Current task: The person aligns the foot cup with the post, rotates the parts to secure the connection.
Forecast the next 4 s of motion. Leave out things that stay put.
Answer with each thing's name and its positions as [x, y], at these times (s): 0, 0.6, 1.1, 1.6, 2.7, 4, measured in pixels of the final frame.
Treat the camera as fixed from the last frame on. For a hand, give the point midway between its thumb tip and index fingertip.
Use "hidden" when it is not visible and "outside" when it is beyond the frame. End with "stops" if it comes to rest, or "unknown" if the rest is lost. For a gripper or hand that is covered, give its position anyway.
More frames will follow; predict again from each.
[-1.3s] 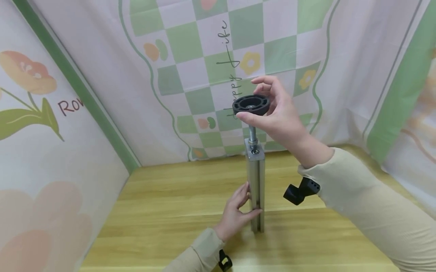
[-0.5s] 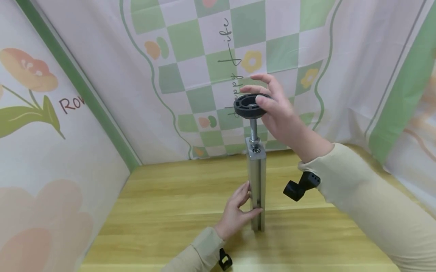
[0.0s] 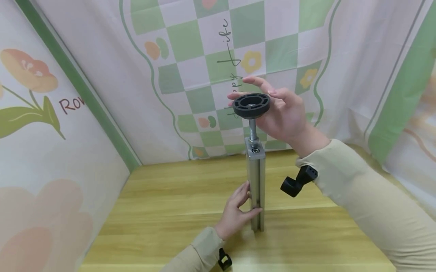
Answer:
right hand: [262, 87] [263, 94] [264, 95] [262, 97] [258, 100] [266, 93]

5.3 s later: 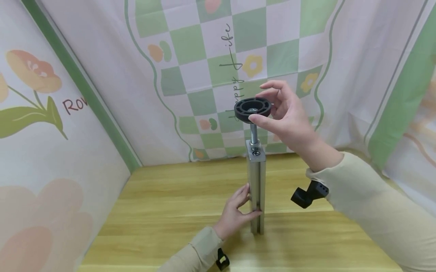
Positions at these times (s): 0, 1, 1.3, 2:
right hand: [265, 103] [266, 102] [268, 92] [266, 97]

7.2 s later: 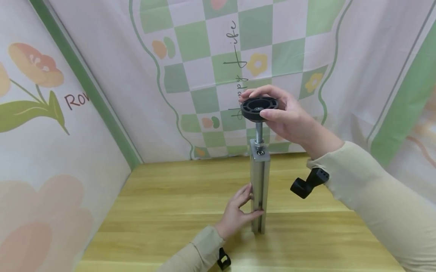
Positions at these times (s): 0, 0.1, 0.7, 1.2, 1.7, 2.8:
right hand: [264, 104] [266, 107] [264, 112] [257, 111] [254, 111] [271, 98]

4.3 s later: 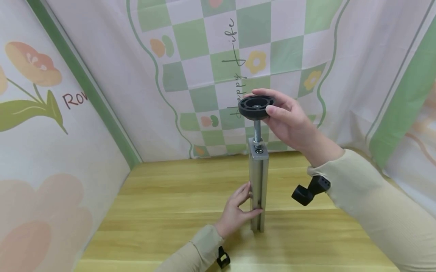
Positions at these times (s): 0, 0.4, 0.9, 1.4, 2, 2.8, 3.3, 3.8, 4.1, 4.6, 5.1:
right hand: [266, 100] [266, 100] [264, 102] [262, 102] [273, 88] [271, 98] [273, 101] [270, 98] [267, 101] [263, 101] [263, 103]

